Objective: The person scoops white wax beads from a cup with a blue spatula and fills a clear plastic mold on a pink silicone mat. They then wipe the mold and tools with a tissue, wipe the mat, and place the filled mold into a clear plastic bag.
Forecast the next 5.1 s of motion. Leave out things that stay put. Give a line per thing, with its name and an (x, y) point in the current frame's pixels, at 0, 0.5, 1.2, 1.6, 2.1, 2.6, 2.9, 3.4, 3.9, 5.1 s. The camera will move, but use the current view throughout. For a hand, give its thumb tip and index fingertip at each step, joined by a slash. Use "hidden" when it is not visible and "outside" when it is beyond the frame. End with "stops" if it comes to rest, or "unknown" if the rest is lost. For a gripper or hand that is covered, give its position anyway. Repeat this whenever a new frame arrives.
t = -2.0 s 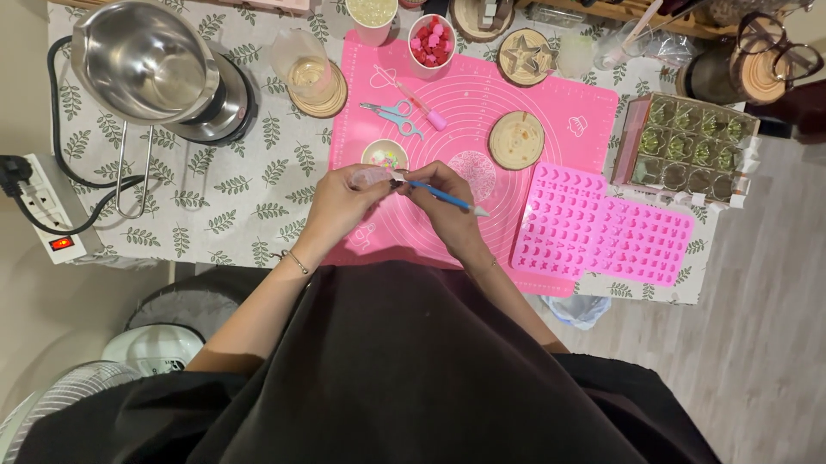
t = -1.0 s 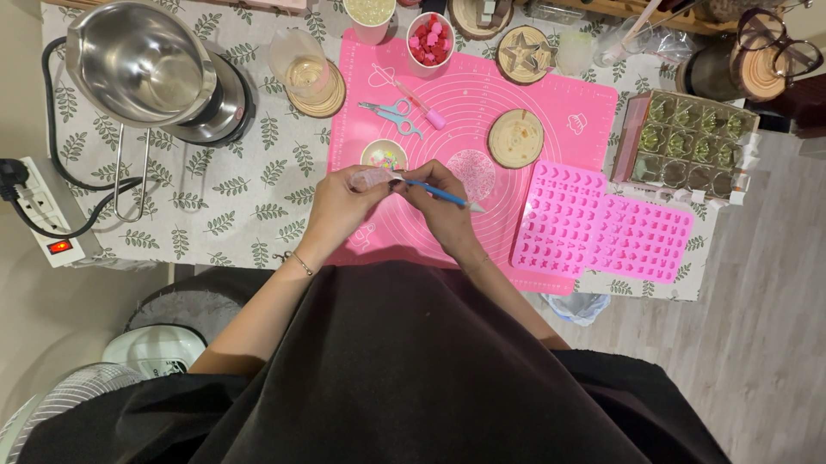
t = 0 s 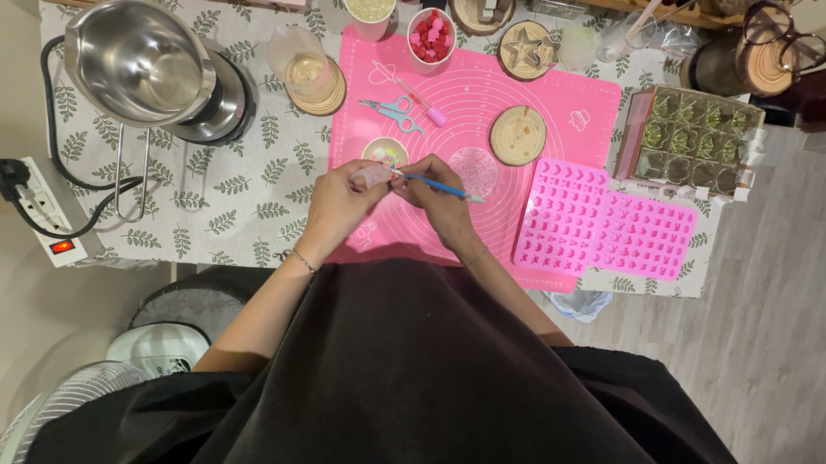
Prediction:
blue spatula with white tips: (439, 186) (453, 174) (450, 178) (447, 177) (432, 188) (440, 179) (459, 184) (437, 205) (435, 201) (443, 199)
left hand: (387, 185)/(378, 169) (387, 186)/(377, 168) (386, 190)/(380, 168) (386, 190)/(378, 167) (394, 198)/(388, 156) (391, 196)/(388, 143) (385, 193)/(377, 147) (381, 186)/(370, 148) (375, 185)/(357, 133) (383, 182)/(385, 168)
right hand: (411, 178)/(406, 173) (431, 164)/(424, 164) (425, 173)/(417, 169) (424, 170)/(417, 168) (399, 188)/(402, 172) (406, 178)/(409, 161) (428, 169)/(422, 158) (409, 197)/(403, 184) (404, 195)/(397, 185) (415, 194)/(409, 184)

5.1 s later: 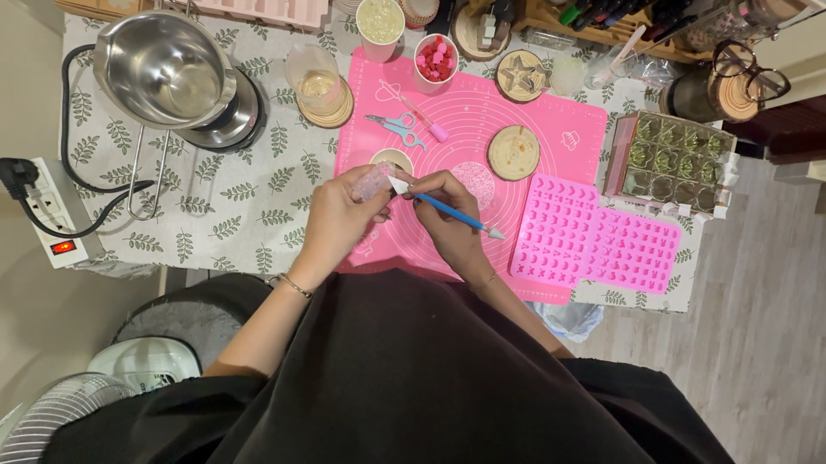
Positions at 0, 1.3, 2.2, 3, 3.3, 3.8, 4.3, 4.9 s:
blue spatula with white tips: (445, 208) (443, 201) (446, 198) (444, 201) (446, 201) (440, 197) (436, 204) (430, 216)
right hand: (419, 202)/(414, 192) (414, 194)/(411, 189) (420, 188)/(418, 184) (416, 193)/(414, 188) (418, 195)/(415, 189) (415, 192)/(410, 187) (413, 202)/(406, 193) (408, 213)/(403, 205)

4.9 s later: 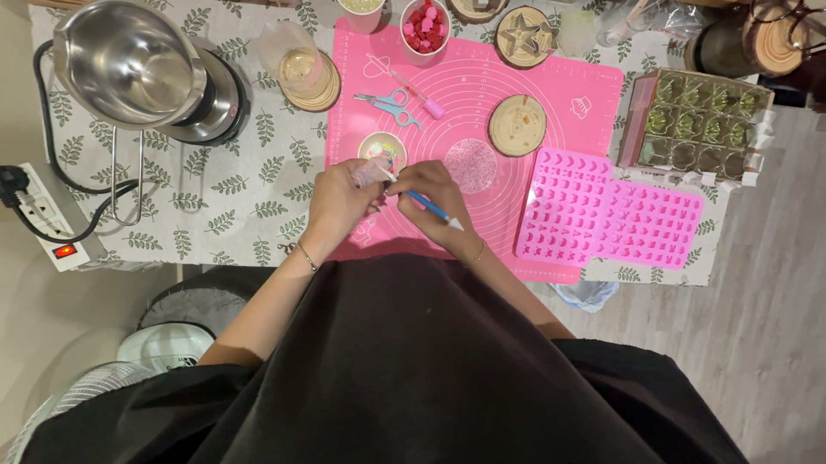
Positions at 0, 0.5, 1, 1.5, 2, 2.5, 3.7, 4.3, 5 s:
small translucent pinkish mold: (370, 171) (373, 173) (374, 172) (370, 173) (368, 169) (368, 167) (356, 227) (345, 165) (307, 172)
blue spatula with white tips: (425, 202) (425, 201) (430, 192) (426, 189) (448, 183) (472, 188) (478, 213) (415, 161) outside
left hand: (380, 183)/(379, 168) (383, 184)/(382, 173) (381, 185)/(377, 167) (378, 184)/(376, 164) (375, 184)/(371, 159) (381, 185)/(371, 146) (400, 268)/(351, 121) (361, 190)/(341, 121) (337, 194)/(291, 114)
right hand: (401, 201)/(395, 193) (403, 197)/(395, 191) (408, 189)/(400, 184) (402, 185)/(390, 180) (426, 178)/(413, 174) (451, 179)/(436, 177) (423, 210)/(412, 180) (396, 161)/(391, 149) outside

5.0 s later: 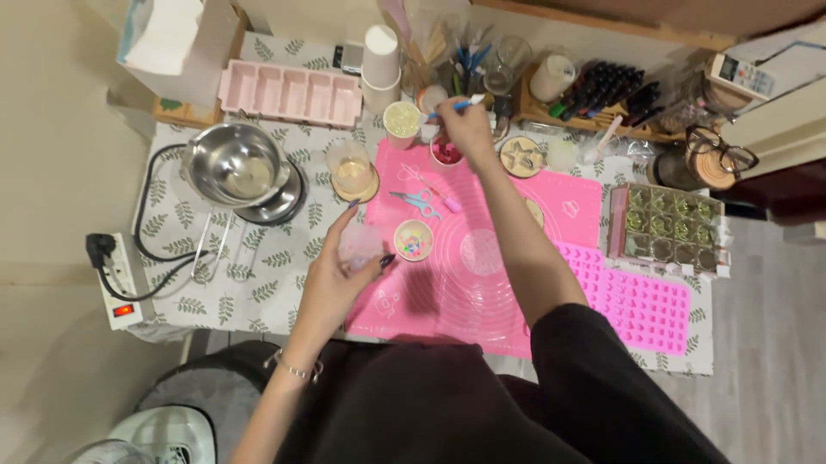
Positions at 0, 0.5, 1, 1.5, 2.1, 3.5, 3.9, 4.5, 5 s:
small translucent pinkish mold: (360, 246) (336, 250) (343, 256) (353, 258) (376, 232) (290, 254) (135, 193) (54, 217) (58, 211)
blue spatula with white tips: (456, 107) (472, 138) (468, 139) (412, 220) (406, 230) (392, 115) (400, 143) hidden hidden
paper cup with multicolored bits: (413, 240) (413, 240) (413, 240) (413, 240) (408, 242) (392, 126) (397, 156) hidden hidden
left hand: (381, 263)/(354, 206) (357, 268)/(330, 213) (364, 274)/(339, 218) (373, 274)/(349, 218) (389, 243)/(370, 207) (312, 269)/(278, 218) (179, 207)/(71, 154) (81, 215)/(2, 198) (88, 209)/(5, 192)
right hand: (444, 104)/(440, 106) (464, 142)/(464, 145) (462, 145)/(458, 146) (416, 228)/(423, 207) (441, 251)/(445, 233) (378, 150)/(408, 106) (385, 165)/(426, 114) (165, 37)/(132, 26) (141, 49)/(132, 48)

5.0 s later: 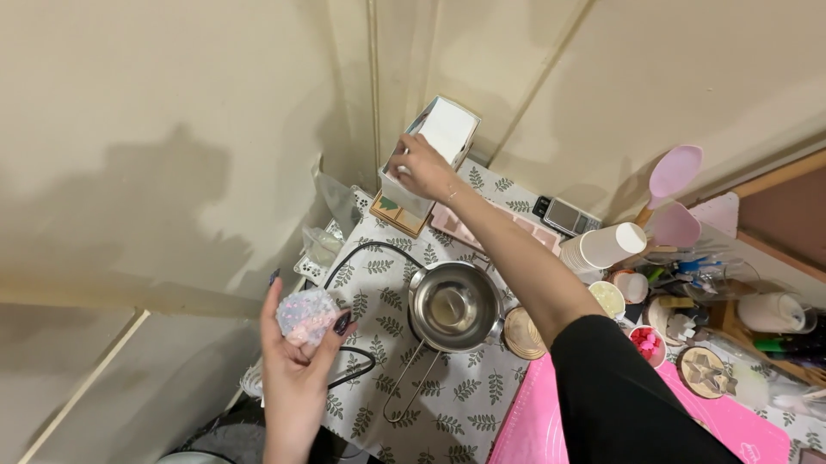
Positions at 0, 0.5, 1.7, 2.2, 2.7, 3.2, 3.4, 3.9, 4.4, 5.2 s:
small translucent pinkish mold: (308, 317) (361, 338) hidden hidden hidden hidden hidden hidden outside outside
white tissue: (410, 157) (486, 244) outside outside outside outside outside outside outside outside
left hand: (334, 329)/(279, 280) (393, 366)/(323, 288) outside outside outside outside outside outside outside outside
right hand: (400, 178)/(395, 176) (614, 252)/(607, 220) outside outside outside outside outside outside outside outside

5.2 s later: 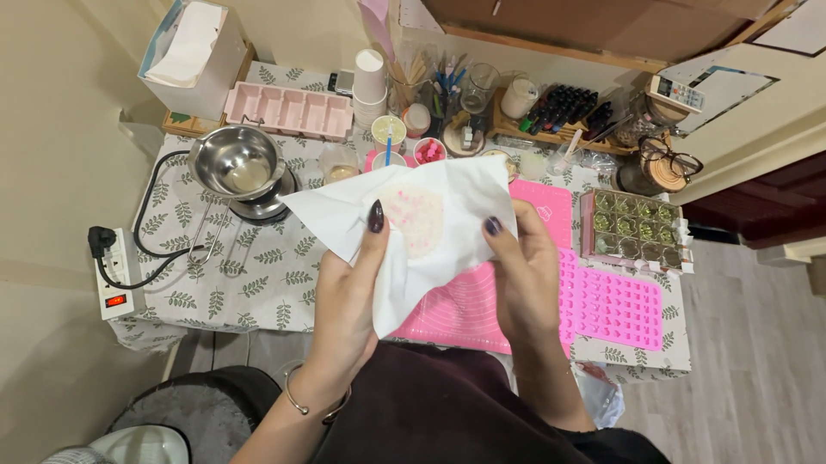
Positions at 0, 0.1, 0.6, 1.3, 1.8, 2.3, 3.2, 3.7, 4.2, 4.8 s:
small translucent pinkish mold: (412, 217) (412, 220) (423, 243) (359, 229) (297, 220) (311, 200) (393, 200) (391, 201) (393, 208) (399, 234)
blue spatula with white tips: (388, 148) (388, 148) (388, 148) (388, 148) (380, 147) (453, 102) (433, 190) (421, 191) (427, 197) (442, 175)
white tissue: (410, 226) (412, 229) (390, 241) (338, 230) (313, 225) (311, 201) (399, 202) (398, 198) (398, 200) (403, 246)
left hand: (372, 227)/(387, 199) (376, 228)/(399, 215) (390, 232)/(408, 235) (333, 220)/(347, 221) (255, 222)/(277, 206) (274, 190)/(301, 175) (374, 191)/(386, 193) (376, 190)/(388, 192) (378, 195)/(387, 197) (387, 220)/(393, 226)
right hand: (491, 225)/(485, 202) (493, 223)/(486, 210) (449, 235)/(448, 214) (397, 243)/(395, 227) (375, 153)/(388, 145) (469, 100)/(469, 86) (416, 199)/(415, 192) (405, 196)/(403, 189) (408, 199)/(406, 194) (423, 184)/(421, 182)

